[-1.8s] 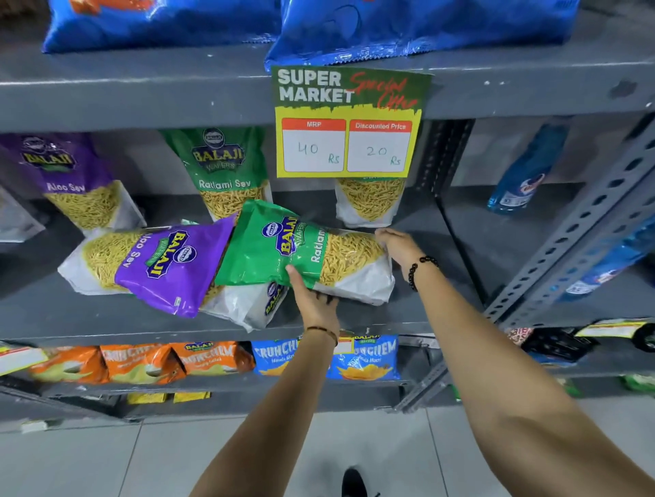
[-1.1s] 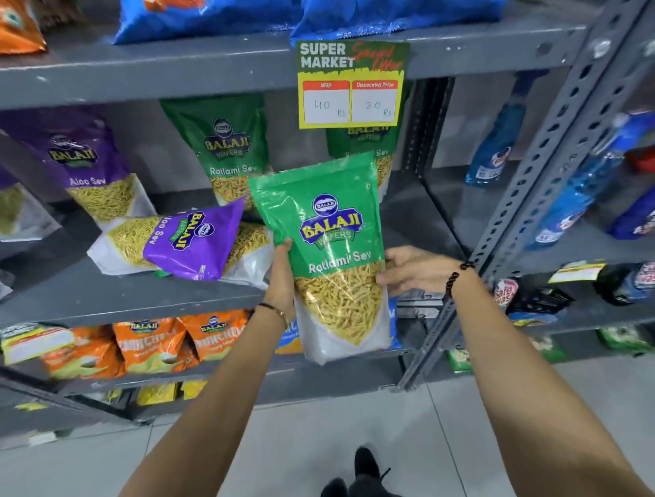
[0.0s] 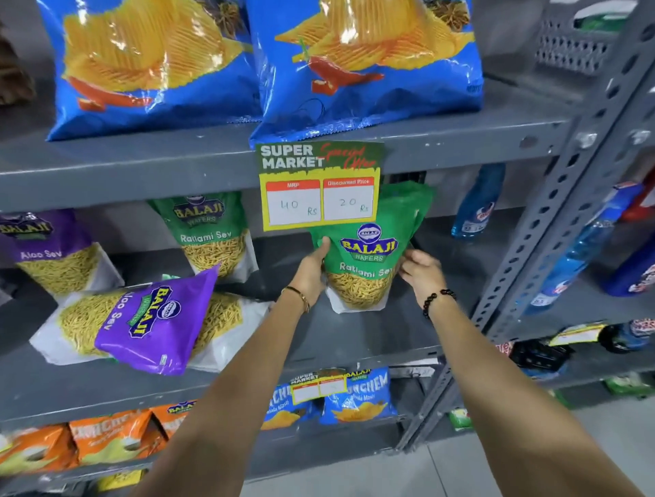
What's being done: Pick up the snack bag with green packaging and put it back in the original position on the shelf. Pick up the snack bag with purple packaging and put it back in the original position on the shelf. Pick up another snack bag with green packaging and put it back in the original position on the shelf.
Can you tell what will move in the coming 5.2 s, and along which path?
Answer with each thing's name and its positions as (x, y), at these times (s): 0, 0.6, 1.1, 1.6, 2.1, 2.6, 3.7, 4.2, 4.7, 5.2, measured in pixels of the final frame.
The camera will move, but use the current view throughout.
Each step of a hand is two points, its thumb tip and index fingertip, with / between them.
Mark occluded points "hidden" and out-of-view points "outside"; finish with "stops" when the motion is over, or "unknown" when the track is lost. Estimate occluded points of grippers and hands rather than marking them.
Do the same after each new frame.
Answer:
purple Balaji Aloo Sev snack bag: (131, 323) (131, 323) (131, 323) (147, 321) (135, 310) (56, 312) outside outside stops
green Balaji Ratlami Sev snack bag: (220, 326) (220, 326) (220, 326) (220, 326) (220, 326) (220, 326) (220, 326) (220, 326) (193, 325) (204, 323)
left hand: (330, 240)/(347, 241) (315, 262)/(315, 260) (128, 288)/(140, 276) (93, 274)/(109, 274) (91, 276)/(107, 283) (14, 352)/(11, 343) outside outside (135, 353)/(150, 357) (161, 338)/(183, 342)
right hand: (400, 266)/(395, 256) (405, 266)/(407, 260) (300, 338)/(303, 325) (128, 368)/(109, 370) (97, 326)/(99, 331) (75, 335)/(74, 342) (29, 325)/(17, 317) (61, 323)/(88, 299) (212, 303)/(220, 291) (247, 295)/(260, 305)

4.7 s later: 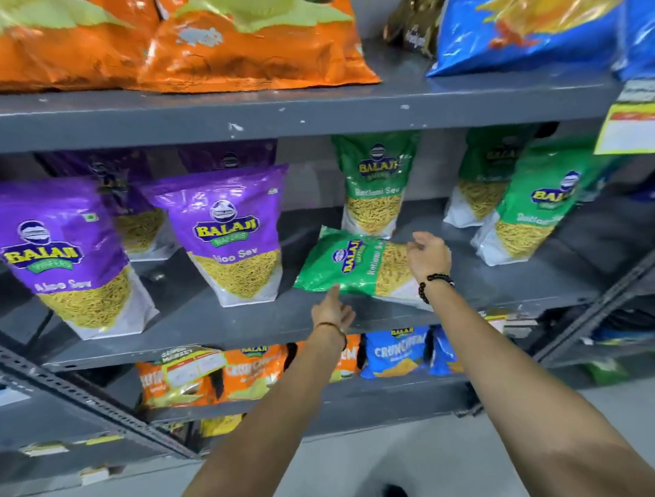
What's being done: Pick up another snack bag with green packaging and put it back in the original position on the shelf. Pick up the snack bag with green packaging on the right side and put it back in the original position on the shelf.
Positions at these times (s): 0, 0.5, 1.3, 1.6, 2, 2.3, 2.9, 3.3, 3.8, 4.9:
green Balaji Ratlami Sev snack bag: (370, 268) (371, 269) (411, 262) (424, 253) (401, 236) (395, 227) (396, 225) (401, 227) stops
left hand: (340, 287)/(337, 294) (355, 276)/(359, 284) (376, 264)/(385, 256) (382, 258)/(393, 247) (368, 244)/(381, 235) (367, 233)/(373, 228) (357, 270)/(358, 271) (366, 281)/(379, 283) (365, 289)/(380, 293) (492, 242)/(473, 249)
right hand: (412, 244)/(409, 236) (418, 244)/(419, 256) (471, 312)/(427, 285) (481, 310)/(439, 284) (435, 287)/(416, 258) (415, 272)/(407, 253) (414, 292)/(406, 269) (415, 287)/(409, 277) (417, 289)/(412, 278) (534, 263)/(535, 244)

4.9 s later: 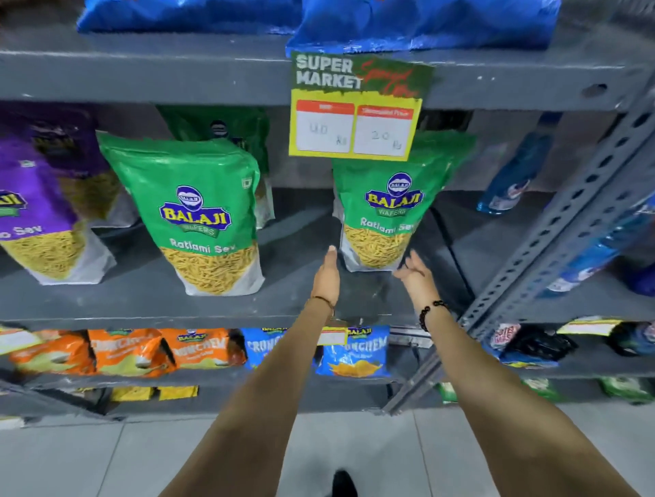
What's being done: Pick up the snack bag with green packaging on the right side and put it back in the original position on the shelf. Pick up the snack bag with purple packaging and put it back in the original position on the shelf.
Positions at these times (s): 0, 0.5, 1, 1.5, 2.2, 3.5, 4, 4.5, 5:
green Balaji Ratlami Sev snack bag: (389, 208) (389, 216) (387, 228) (386, 226) (391, 223) (290, 257) stops
left hand: (336, 246)/(333, 251) (341, 260)/(340, 262) (335, 268)/(340, 271) (339, 273)/(341, 277) (346, 268)/(342, 274) (5, 275)/(39, 275) (13, 259)/(51, 261) outside/(36, 280) outside/(29, 279)
right hand: (392, 274)/(409, 252) (399, 295)/(398, 252) (402, 308)/(408, 269) (398, 308)/(399, 267) (398, 305)/(401, 269) (94, 280)/(124, 269) (87, 251)/(106, 259) (77, 271)/(97, 268) (73, 274)/(92, 271)

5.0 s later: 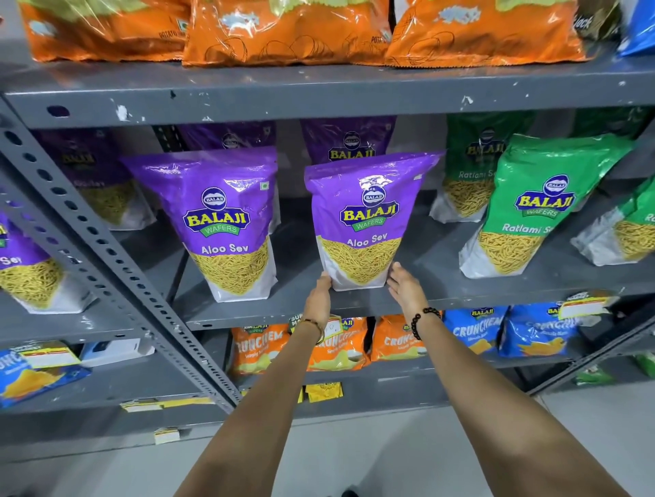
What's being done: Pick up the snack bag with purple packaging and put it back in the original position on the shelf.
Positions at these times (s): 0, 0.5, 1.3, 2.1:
left hand: (327, 272)/(333, 275) (325, 276)/(332, 280) (274, 280)/(216, 291) (274, 303)/(206, 305)
right hand: (392, 264)/(384, 264) (386, 268)/(377, 263) (359, 276)/(377, 261) (367, 294)/(401, 270)

